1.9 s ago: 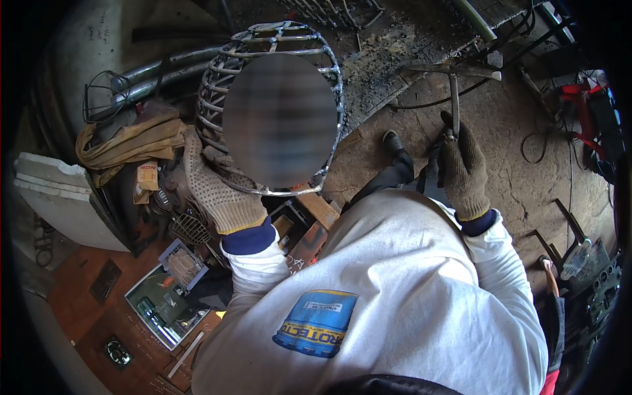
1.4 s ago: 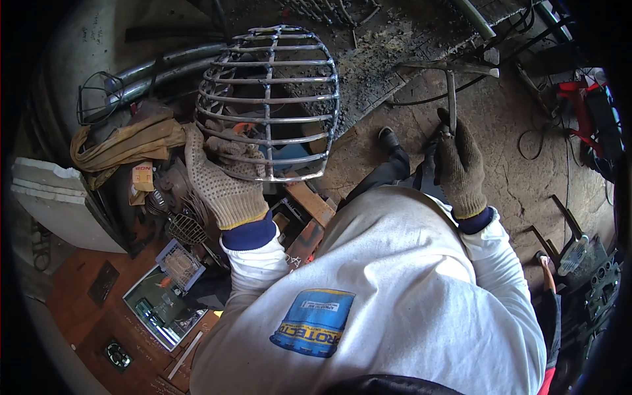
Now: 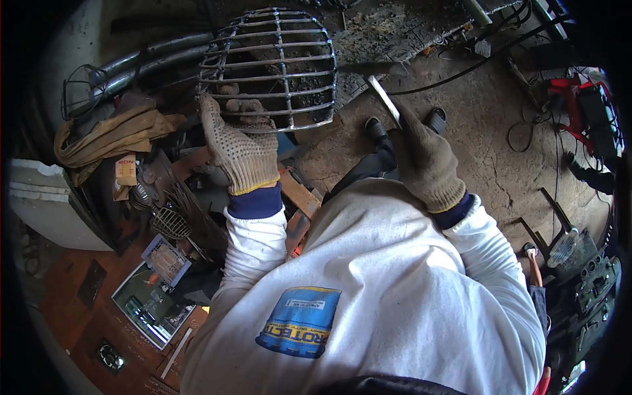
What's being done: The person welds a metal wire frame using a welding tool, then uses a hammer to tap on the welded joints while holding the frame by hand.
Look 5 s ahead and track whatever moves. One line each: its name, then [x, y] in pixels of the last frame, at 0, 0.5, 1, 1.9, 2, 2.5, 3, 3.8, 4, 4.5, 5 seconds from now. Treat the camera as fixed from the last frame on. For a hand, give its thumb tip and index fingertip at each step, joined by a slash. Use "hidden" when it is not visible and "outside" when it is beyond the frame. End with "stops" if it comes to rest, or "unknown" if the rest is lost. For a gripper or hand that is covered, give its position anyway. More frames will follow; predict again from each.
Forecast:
welded metal wire cage frame: [269, 69] [269, 69] [269, 65] [258, 69] [254, 69] [251, 65] [267, 64] stops
metal chipping hammer: [378, 89] [407, 81] [380, 80] [429, 68] [423, 69] [421, 73] [418, 80] [398, 78] [407, 69] [378, 78] [380, 79]
left hand: [206, 96]/[219, 91] [211, 97]/[225, 90] [210, 92]/[222, 86] [177, 104]/[190, 112] [174, 104]/[186, 114] [177, 108]/[189, 99] [204, 95]/[220, 88] [208, 93]/[223, 86] stops
right hand: [406, 136]/[403, 102] [406, 134]/[407, 98] [405, 126]/[404, 88] [430, 123]/[429, 98] [427, 124]/[428, 98] [424, 127]/[425, 104] [423, 135]/[422, 108] [408, 125]/[405, 95] [408, 129]/[408, 91] [403, 129]/[403, 96] [398, 130]/[402, 96]

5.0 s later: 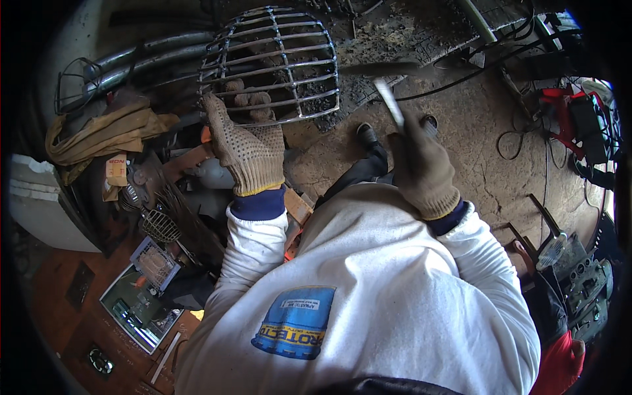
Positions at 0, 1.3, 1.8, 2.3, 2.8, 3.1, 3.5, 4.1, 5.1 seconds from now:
welded metal wire cage frame: [270, 65] [270, 64] [271, 64] [271, 62] [234, 68] [230, 64] [228, 71] [234, 64] [286, 33]
metal chipping hammer: [383, 89] [405, 98] [405, 106] [424, 85] [434, 80] [434, 78] [434, 77] [449, 70] outside
left hand: [208, 94]/[230, 86] [209, 95]/[235, 82] [208, 96]/[235, 84] [205, 98]/[230, 84] [162, 126]/[173, 113] [157, 124]/[163, 106] [157, 129]/[159, 108] [156, 129]/[160, 110] [211, 118]/[227, 90]
right hand: [399, 139]/[404, 106] [407, 152]/[409, 116] [405, 155]/[408, 118] [415, 142]/[416, 116] [429, 132]/[428, 115] [429, 130]/[429, 114] [428, 129]/[428, 117] [439, 125]/[442, 110] [496, 25]/[494, 1]

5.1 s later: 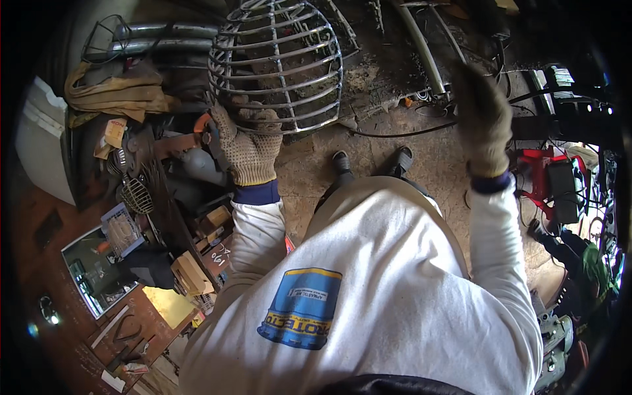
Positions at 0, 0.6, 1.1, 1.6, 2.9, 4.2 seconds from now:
welded metal wire cage frame: [276, 65] [256, 45] [254, 44] [298, 66] [298, 64] [302, 63]
left hand: [210, 113]/[226, 97] [167, 119]/[183, 92] [178, 115]/[196, 91] [250, 96]/[271, 86] [290, 122]/[265, 61] [281, 123]/[265, 64]
right hand: [445, 77]/[450, 56] [377, 156]/[367, 142] [370, 158]/[365, 147] [366, 127]/[357, 98] [510, 116]/[513, 106] [574, 76]/[583, 94]

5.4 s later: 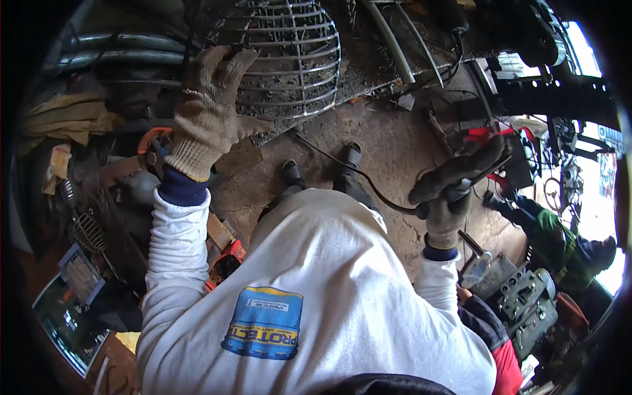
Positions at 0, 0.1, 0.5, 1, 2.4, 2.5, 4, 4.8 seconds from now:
welding electrode holder with rod: [459, 172] [440, 180] [393, 168] [381, 160] [376, 157] [376, 157] [380, 159] [375, 154]
left hand: [266, 121]/[255, 50] [265, 118]/[255, 51] [243, 96]/[253, 51] [252, 108]/[254, 50] [242, 103]/[255, 50] [237, 101]/[252, 51] [252, 110]/[249, 56] [217, 116]/[224, 91]
right hand: [432, 192]/[446, 171] [415, 199]/[429, 179] [376, 192]/[387, 174] [370, 185]/[381, 167] [367, 182]/[382, 166] [372, 182]/[381, 168] [366, 184]/[381, 167] [359, 175]/[359, 167]

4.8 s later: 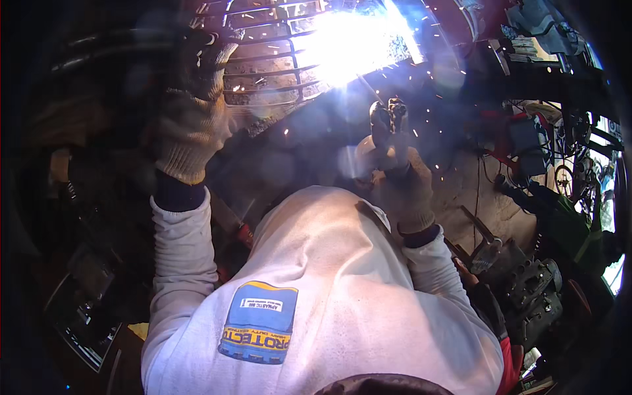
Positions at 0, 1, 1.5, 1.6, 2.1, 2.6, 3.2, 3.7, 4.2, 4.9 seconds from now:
welding electrode holder with rod: [385, 140] [383, 143] [380, 142] [380, 142] [386, 144] [392, 147] [383, 148] [394, 145] [408, 130] [399, 127]
left hand: [211, 105]/[215, 79] [263, 106]/[239, 33] [260, 105]/[238, 33] [262, 104]/[239, 32] [209, 99]/[214, 69] [221, 107]/[212, 71] [269, 105]/[239, 33] [263, 102]/[239, 32] [243, 109]/[232, 37] [243, 111]/[221, 42]
right hand: [368, 163]/[368, 154] [371, 174]/[388, 151] [372, 174]/[386, 150] [372, 172]/[385, 150] [380, 166]/[377, 150] [375, 172]/[390, 153] [376, 182]/[385, 158] [387, 182]/[389, 158] [413, 167]/[401, 144] [408, 161]/[394, 135]

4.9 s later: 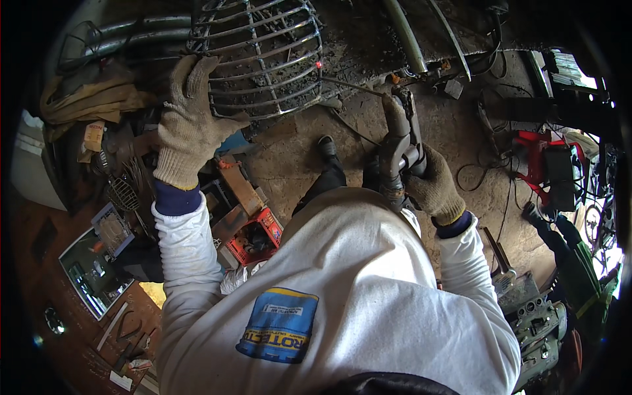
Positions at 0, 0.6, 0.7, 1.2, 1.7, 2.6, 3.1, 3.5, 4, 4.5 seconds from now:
welded metal wire cage frame: [259, 58] [257, 61] [253, 62] [261, 64] [257, 63] [256, 63] [257, 63] [265, 56] [261, 55] [251, 37]
welding electrode holder with rod: [399, 141] [396, 143] [396, 146] [402, 146] [396, 146] [401, 144] [398, 151] [394, 151] [400, 151] [425, 158]
left hand: [241, 116]/[213, 58] [226, 111]/[202, 73] [229, 113]/[203, 72] [243, 116]/[213, 61] [243, 117]/[215, 59] [240, 120]/[207, 66] [243, 118]/[215, 58] [248, 113]/[223, 52] [242, 104]/[223, 49] [221, 89]/[191, 31]
right hand: [403, 179]/[394, 149] [403, 180]/[391, 165] [397, 175]/[389, 175] [397, 175]/[396, 159] [398, 186]/[392, 155] [389, 189]/[385, 176] [390, 187]/[390, 160] [387, 188]/[389, 160] [389, 186]/[392, 158] [402, 188]/[409, 161]

